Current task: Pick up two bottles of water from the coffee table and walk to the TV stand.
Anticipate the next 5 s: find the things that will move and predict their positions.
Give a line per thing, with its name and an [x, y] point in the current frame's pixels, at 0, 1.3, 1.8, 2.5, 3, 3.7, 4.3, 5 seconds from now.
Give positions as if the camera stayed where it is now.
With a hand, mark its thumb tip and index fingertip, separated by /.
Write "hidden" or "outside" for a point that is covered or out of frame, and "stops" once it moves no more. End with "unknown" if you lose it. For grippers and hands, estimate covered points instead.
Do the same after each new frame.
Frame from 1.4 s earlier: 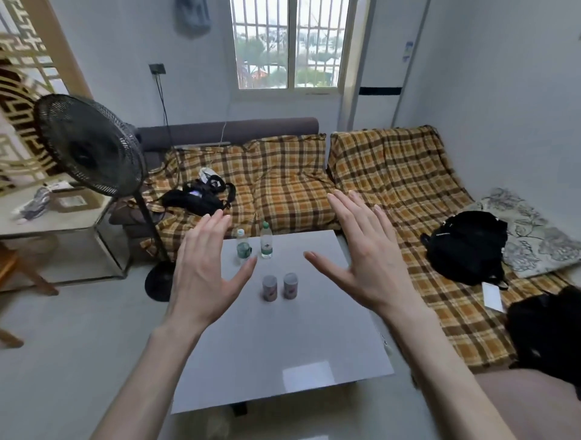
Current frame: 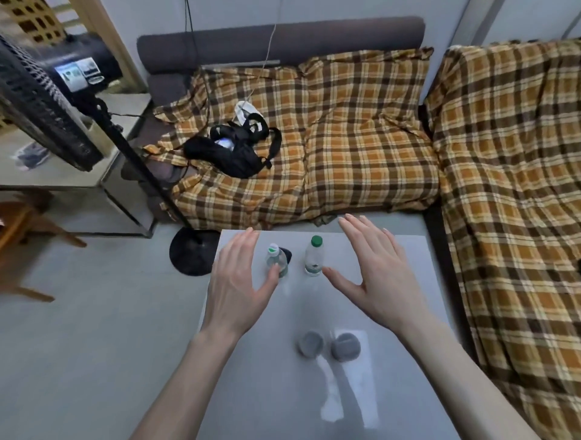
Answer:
white-capped water bottle: [276, 260] [273, 268] [192, 326] hidden hidden hidden hidden hidden
green-capped water bottle: [314, 257] [311, 263] [258, 280] outside hidden hidden hidden hidden
left hand: [274, 265]/[255, 232] [273, 266]/[268, 256] [175, 319]/[152, 309] unknown
right hand: [327, 267]/[343, 220] [311, 253]/[315, 243] [231, 270]/[244, 250] unknown

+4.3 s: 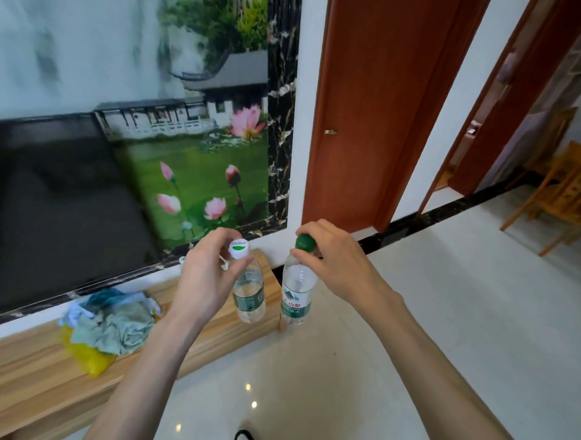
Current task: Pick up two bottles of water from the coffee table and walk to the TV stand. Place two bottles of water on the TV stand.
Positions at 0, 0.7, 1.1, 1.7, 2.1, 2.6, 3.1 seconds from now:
white-capped water bottle: [247, 286] [219, 210] [222, 207] [228, 220] [236, 235] [238, 245] [238, 244]
green-capped water bottle: [299, 283] [248, 191] [244, 189] [243, 210] [247, 230] [248, 241] [247, 242]
left hand: [251, 259]/[242, 247] [221, 199]/[213, 189] [222, 200]/[217, 192] [229, 221]/[225, 216] [238, 236]/[236, 232] [240, 246]/[238, 241] [239, 246]/[237, 241]
right hand: [292, 249]/[297, 236] [245, 177]/[248, 169] [240, 182]/[243, 177] [243, 210]/[243, 205] [249, 232]/[248, 227] [249, 242]/[249, 238] [248, 242]/[247, 238]

